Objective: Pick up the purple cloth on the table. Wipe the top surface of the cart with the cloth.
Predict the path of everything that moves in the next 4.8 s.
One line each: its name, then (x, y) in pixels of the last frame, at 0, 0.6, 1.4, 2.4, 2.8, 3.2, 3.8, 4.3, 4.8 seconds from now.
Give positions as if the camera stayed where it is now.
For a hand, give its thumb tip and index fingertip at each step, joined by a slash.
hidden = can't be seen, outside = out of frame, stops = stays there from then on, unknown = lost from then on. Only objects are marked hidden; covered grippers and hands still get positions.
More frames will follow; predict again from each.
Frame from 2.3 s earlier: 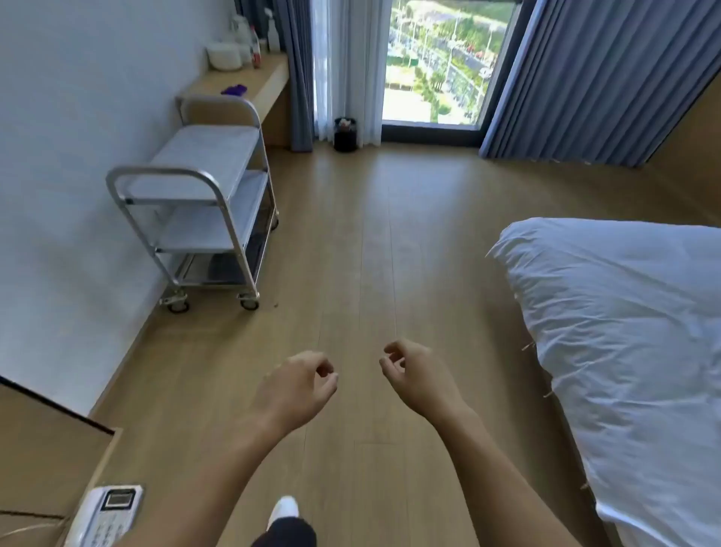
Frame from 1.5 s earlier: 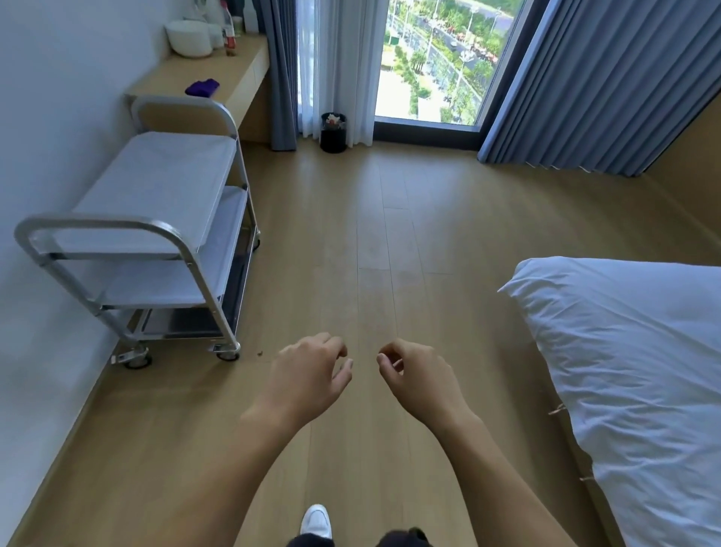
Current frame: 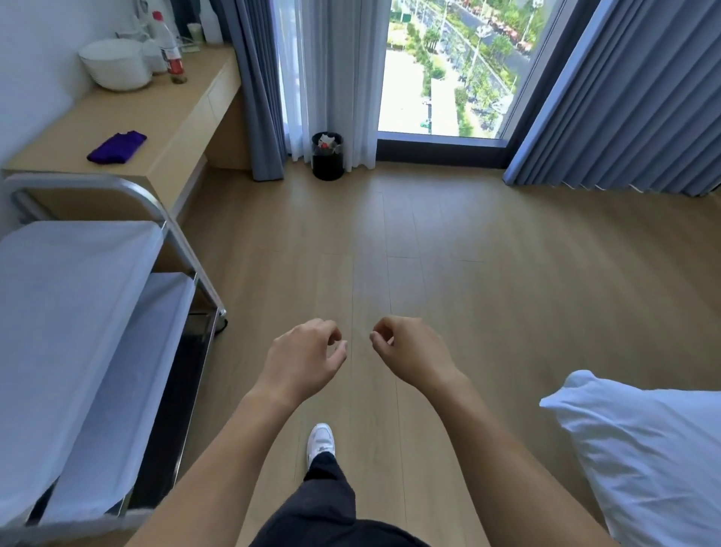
purple cloth: (117, 148) (117, 148) (117, 148) (117, 148) (117, 148) (117, 148) (121, 151) (96, 143) (97, 175)
left hand: (345, 340)/(337, 342) (328, 210)/(323, 214) (340, 130)/(336, 134) (267, 75)/(265, 81) (200, 79)/(200, 85) (147, 109)/(147, 116) (103, 134)/(105, 143) (105, 138)/(110, 145) (125, 172)/(132, 178)
right hand: (374, 334)/(374, 339) (351, 212)/(353, 219) (356, 133)/(356, 140) (277, 72)/(278, 78) (207, 73)/(207, 79) (148, 91)/(144, 97) (115, 155)/(99, 151) (102, 139)/(88, 138) (104, 170)/(79, 175)

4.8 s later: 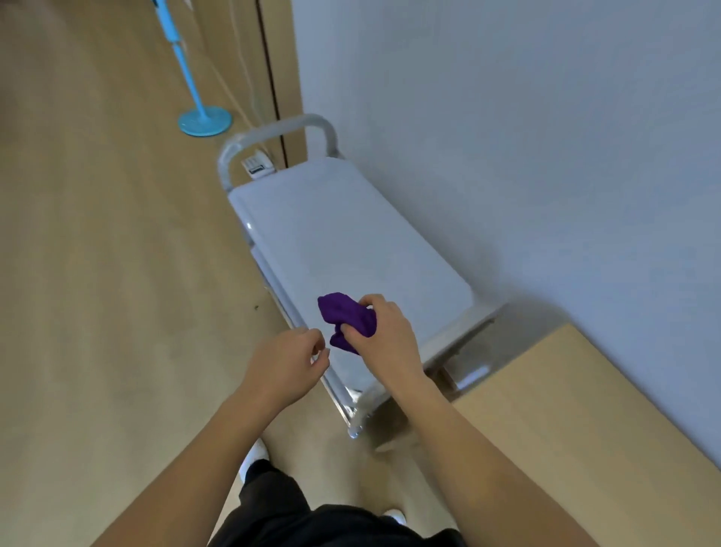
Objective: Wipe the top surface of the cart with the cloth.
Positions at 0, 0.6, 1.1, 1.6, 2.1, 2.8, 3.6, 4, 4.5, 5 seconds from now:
purple cloth: (350, 319) (212, 245) (247, 191) (276, 190) (292, 211) (293, 211) (267, 203) (267, 211) (274, 218) (271, 214)
left hand: (325, 346)/(321, 351) (180, 253)/(181, 259) (217, 185)/(218, 191) (252, 177)/(257, 177) (236, 195)/(239, 196) (215, 197)/(238, 194) (216, 199)/(239, 196) (216, 203)/(238, 200) (214, 202)/(239, 198) (225, 201)/(245, 198)
right hand: (342, 325)/(359, 302) (203, 247)/(222, 234) (242, 190)/(258, 183) (273, 187)/(287, 185) (279, 206)/(290, 202) (279, 201)/(296, 200) (253, 200)/(263, 191) (251, 206)/(266, 197) (260, 212)/(275, 204) (256, 213)/(268, 201)

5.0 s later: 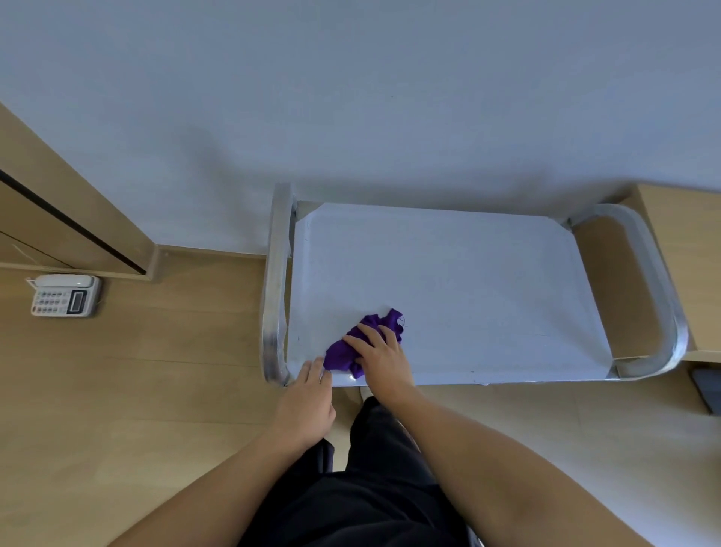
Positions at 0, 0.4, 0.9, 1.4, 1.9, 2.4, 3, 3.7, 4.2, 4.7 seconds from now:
purple cloth: (364, 342) (362, 297) (330, 279) (313, 274) (319, 263) (326, 254) (357, 282) (393, 310) (377, 322) (391, 331)
left hand: (328, 394)/(330, 364) (333, 358)/(328, 324) (346, 345)/(321, 322) (344, 346)/(320, 323) (340, 350)/(320, 325) (341, 349)/(320, 323) (344, 347)/(321, 320) (346, 352)/(326, 320) (345, 360)/(334, 326) (354, 370)/(358, 338)
right hand: (363, 362)/(349, 335) (365, 318)/(347, 296) (333, 297)/(317, 287) (319, 291)/(299, 283) (324, 278)/(305, 267) (328, 268)/(312, 255) (356, 298)/(341, 280) (393, 326)/(381, 304) (373, 342)/(364, 315) (382, 349)/(378, 320)

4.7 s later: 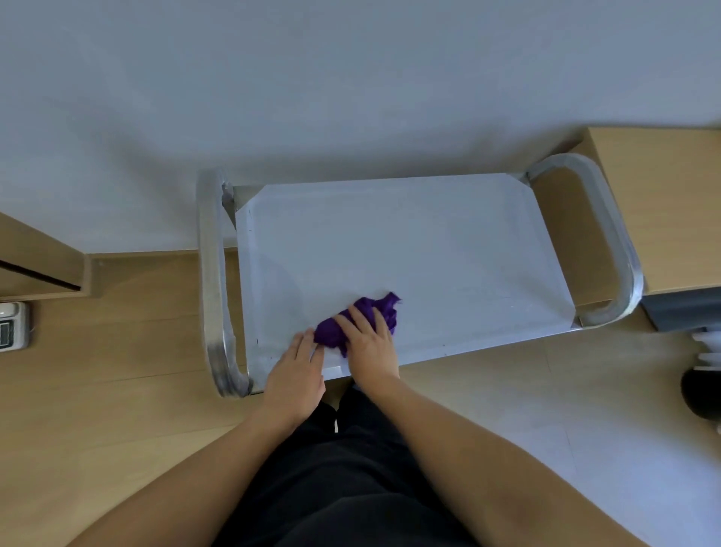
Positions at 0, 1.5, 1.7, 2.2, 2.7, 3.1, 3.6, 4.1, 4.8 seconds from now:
purple cloth: (357, 323) (520, 305) (514, 302) (501, 314) (500, 319) (496, 308) (472, 308) (451, 309) (469, 301)
left hand: (323, 371)/(322, 336) (473, 351)/(464, 338) (474, 349)/(467, 332) (472, 355)/(466, 329) (468, 360)/(468, 328) (426, 365)/(425, 334) (351, 375)/(358, 344) (336, 378)/(343, 350) (390, 344)/(397, 321)
right hand: (350, 343)/(342, 313) (515, 325)/(504, 300) (519, 317)/(503, 296) (503, 328)/(490, 306) (498, 332)/(486, 310) (483, 322)/(482, 295) (454, 319)/(456, 297) (444, 320)/(443, 299) (456, 312)/(455, 289)

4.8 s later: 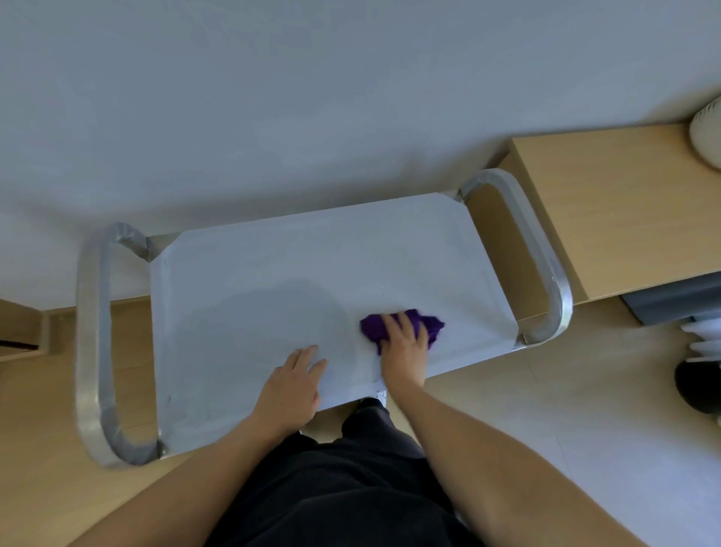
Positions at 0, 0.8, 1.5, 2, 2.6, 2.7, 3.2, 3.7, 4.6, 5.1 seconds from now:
purple cloth: (401, 328) (441, 278) (454, 245) (447, 227) (427, 217) (397, 239) (388, 242) (411, 261) (460, 331) (423, 343)
left hand: (313, 386)/(323, 358) (381, 331)/(378, 304) (382, 332)/(377, 304) (384, 320)/(383, 296) (395, 312)/(392, 283) (395, 314)/(392, 282) (394, 315)/(391, 284) (396, 316)/(393, 285) (379, 362)/(388, 332) (332, 378)/(346, 351)
right hand: (388, 341)/(386, 316) (448, 289)/(434, 272) (447, 254)/(441, 236) (442, 236)/(437, 220) (422, 235)/(412, 214) (403, 255)/(385, 241) (392, 259)/(374, 242) (414, 278)/(397, 258) (449, 348)/(446, 319) (405, 357)/(409, 325)

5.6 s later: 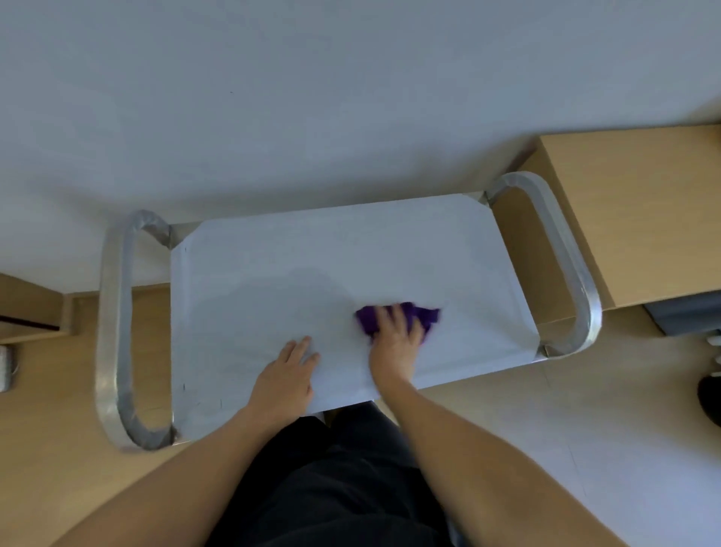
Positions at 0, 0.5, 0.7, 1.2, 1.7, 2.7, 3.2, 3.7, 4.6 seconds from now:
purple cloth: (397, 319) (403, 278) (367, 276) (361, 252) (362, 234) (285, 254) (262, 252) (240, 251) (187, 229)
left hand: (308, 377)/(318, 348) (324, 338)/(327, 311) (327, 324)/(329, 296) (333, 317)/(328, 290) (330, 318)/(328, 292) (265, 330)/(252, 302) (250, 344)/(239, 309) (250, 346)/(240, 307) (235, 357)/(231, 324)
right hand: (380, 336)/(379, 306) (392, 295)/(386, 270) (372, 291)/(356, 274) (366, 265)/(350, 249) (367, 250)/(355, 230) (289, 272)/(276, 253) (267, 269)/(252, 249) (238, 268)/(227, 249) (190, 244)/(173, 223)

